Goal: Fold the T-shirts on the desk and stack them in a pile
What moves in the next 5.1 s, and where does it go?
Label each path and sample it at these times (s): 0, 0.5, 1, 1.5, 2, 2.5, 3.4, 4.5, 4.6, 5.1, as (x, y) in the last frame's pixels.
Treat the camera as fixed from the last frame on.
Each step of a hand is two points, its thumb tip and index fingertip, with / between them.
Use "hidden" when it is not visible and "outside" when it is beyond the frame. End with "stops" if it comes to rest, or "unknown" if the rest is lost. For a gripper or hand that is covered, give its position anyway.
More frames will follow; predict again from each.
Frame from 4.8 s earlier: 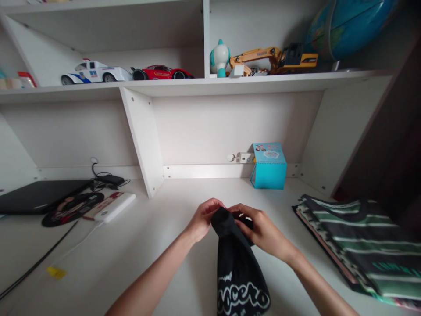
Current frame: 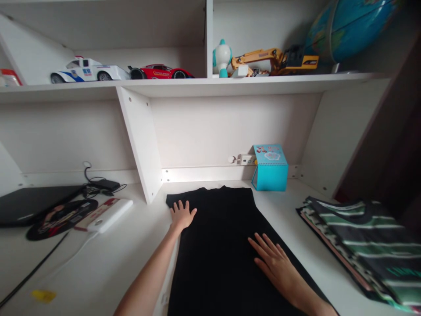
black T-shirt with white lettering: (227, 250) (227, 250) (221, 253) (219, 253) (227, 252) (221, 249) (216, 245) (216, 238) stops
left hand: (196, 207)/(187, 201) (209, 213)/(206, 203) unknown
right hand: (255, 261)/(249, 241) (262, 206)/(260, 206) (233, 205)/(232, 194) (228, 205)/(226, 203) (248, 197)/(249, 192) unknown

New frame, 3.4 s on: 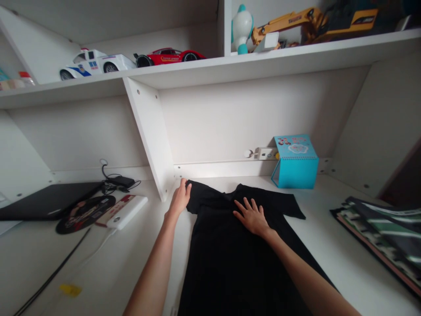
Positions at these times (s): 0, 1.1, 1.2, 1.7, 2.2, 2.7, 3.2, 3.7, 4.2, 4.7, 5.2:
black T-shirt with white lettering: (238, 250) (238, 242) (238, 242) (238, 242) (238, 242) (238, 242) (238, 242) (238, 242) (238, 242) (247, 254) (264, 257)
left hand: (191, 185)/(190, 184) (208, 201)/(200, 196) (203, 200)/(193, 193) (214, 197)/(210, 188) (218, 201)/(212, 192) unknown

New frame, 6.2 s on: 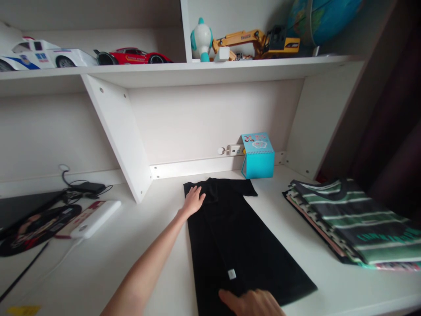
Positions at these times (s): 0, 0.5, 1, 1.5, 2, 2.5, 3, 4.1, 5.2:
black T-shirt with white lettering: (230, 235) (231, 236) (229, 234) (222, 235) (221, 238) (215, 240) (216, 235) (215, 242) (217, 243)
left hand: (205, 194)/(203, 188) (207, 203)/(204, 194) (203, 199)/(201, 189) (197, 198)/(196, 187) (203, 201)/(202, 193) (199, 196)/(201, 196) (230, 196)/(225, 188) (205, 192)/(203, 186) (215, 199)/(211, 192)
right hand: (224, 314)/(219, 296) (249, 192)/(253, 192) (239, 179)/(242, 181) (204, 199)/(205, 193) (272, 266)/(264, 255) (254, 266)/(242, 257) (237, 275)/(227, 249) (236, 276)/(228, 248) (237, 279)/(229, 251)

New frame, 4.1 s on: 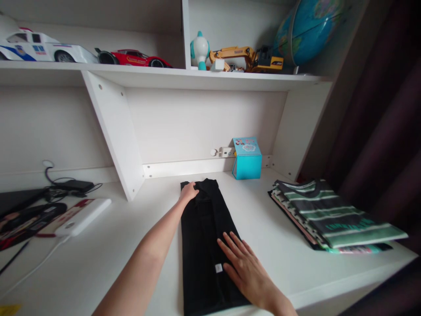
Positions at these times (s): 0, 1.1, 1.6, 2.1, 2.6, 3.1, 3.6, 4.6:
black T-shirt with white lettering: (207, 235) (209, 234) (209, 234) (220, 273) (219, 242) (220, 243) (224, 189) (226, 225)
left hand: (197, 191)/(195, 185) (207, 197)/(204, 190) outside/(217, 277) outside (197, 209)/(198, 208) (194, 213)/(195, 210) (189, 179)/(195, 174) (206, 224)/(207, 214)
right hand: (225, 264)/(218, 240) (225, 266)/(219, 242) outside/(232, 275) (285, 313)/(269, 314) (224, 203)/(227, 205) (227, 207)/(231, 208) (227, 216)/(221, 204) (246, 228)/(248, 228)

